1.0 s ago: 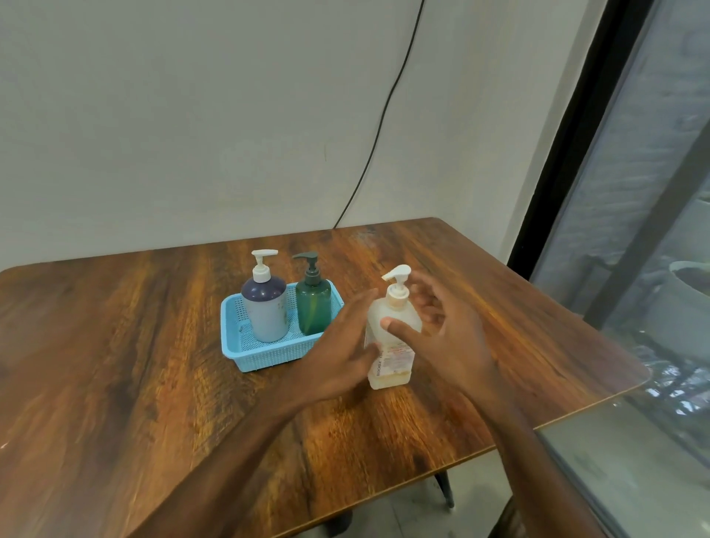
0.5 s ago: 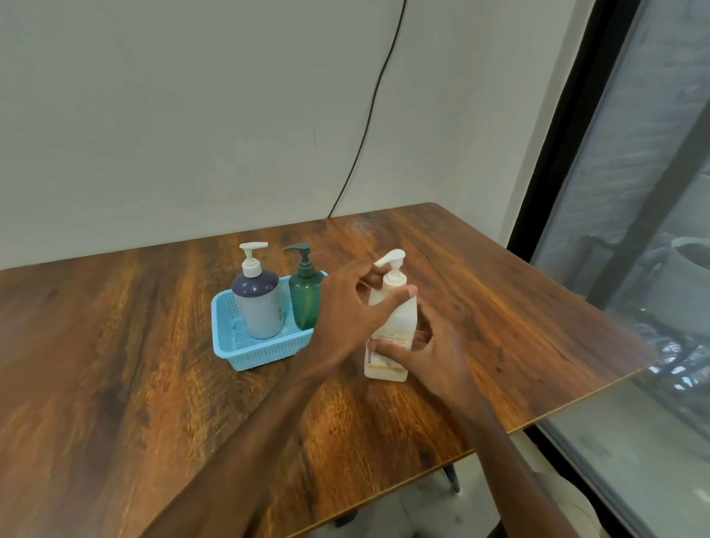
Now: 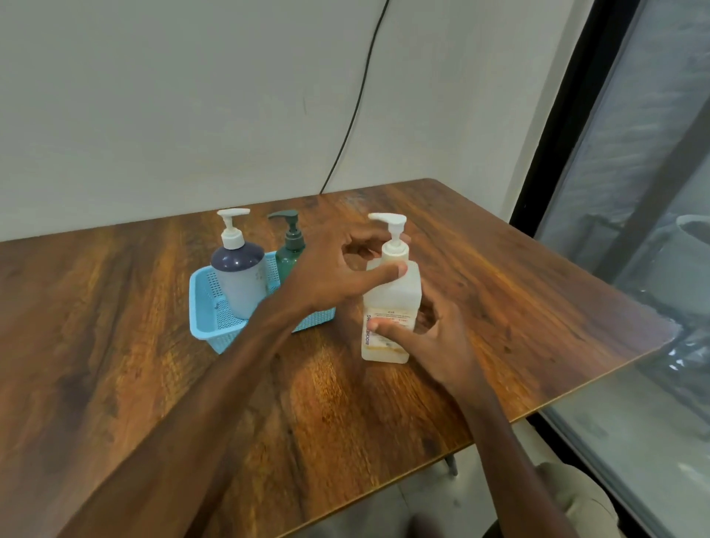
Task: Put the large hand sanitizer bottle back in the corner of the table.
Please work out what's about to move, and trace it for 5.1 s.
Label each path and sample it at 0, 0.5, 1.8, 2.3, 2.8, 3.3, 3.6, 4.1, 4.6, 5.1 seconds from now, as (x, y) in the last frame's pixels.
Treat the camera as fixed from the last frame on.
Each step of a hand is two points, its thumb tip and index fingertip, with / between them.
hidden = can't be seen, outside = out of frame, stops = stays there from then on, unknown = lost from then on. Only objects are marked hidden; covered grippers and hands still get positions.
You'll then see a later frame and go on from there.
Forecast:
left hand: (401, 265)/(403, 235) (422, 258)/(412, 234) (410, 262)/(395, 244) (408, 299)/(398, 245) (399, 310)/(396, 274) (401, 311)/(397, 273) (403, 311)/(401, 270) (397, 315)/(397, 268) (395, 316)/(401, 267) (385, 313)/(384, 275)
right hand: (374, 322)/(394, 279) (374, 323)/(393, 285) (373, 324)/(393, 282) (383, 342)/(396, 284) (375, 263)/(387, 249) (372, 261)/(400, 242) (392, 268)/(395, 239) (399, 274)/(379, 245) (386, 265)/(397, 239) (381, 257)/(368, 257)

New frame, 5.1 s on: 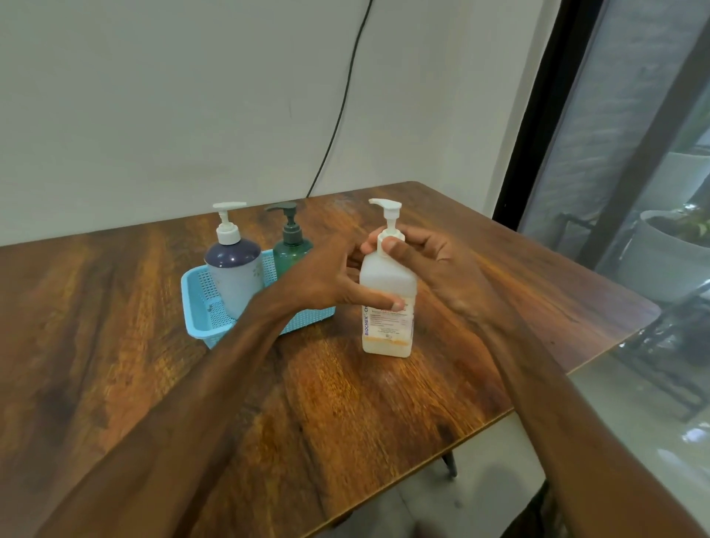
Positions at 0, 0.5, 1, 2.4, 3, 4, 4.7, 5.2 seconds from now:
large white hand sanitizer pump bottle: (388, 292) (394, 292) (403, 287) (404, 286) (404, 286) (404, 286) (429, 240) (420, 159)
blue plastic basket with two pump bottles: (253, 301) (253, 301) (253, 301) (260, 264) (255, 240) stops
left hand: (393, 301)/(389, 264) (406, 303)/(393, 255) (428, 295)/(387, 252) (235, 291)/(220, 284) (236, 261)/(218, 256) (362, 272)/(360, 248) (390, 257)/(382, 246) (403, 261)/(384, 234)
right hand: (389, 242)/(373, 245) (407, 265)/(407, 236) (379, 327)/(407, 290) (289, 272)/(289, 260) (280, 248)/(283, 238) (389, 320)/(456, 265) (412, 265)/(445, 235) (405, 177)/(430, 164)

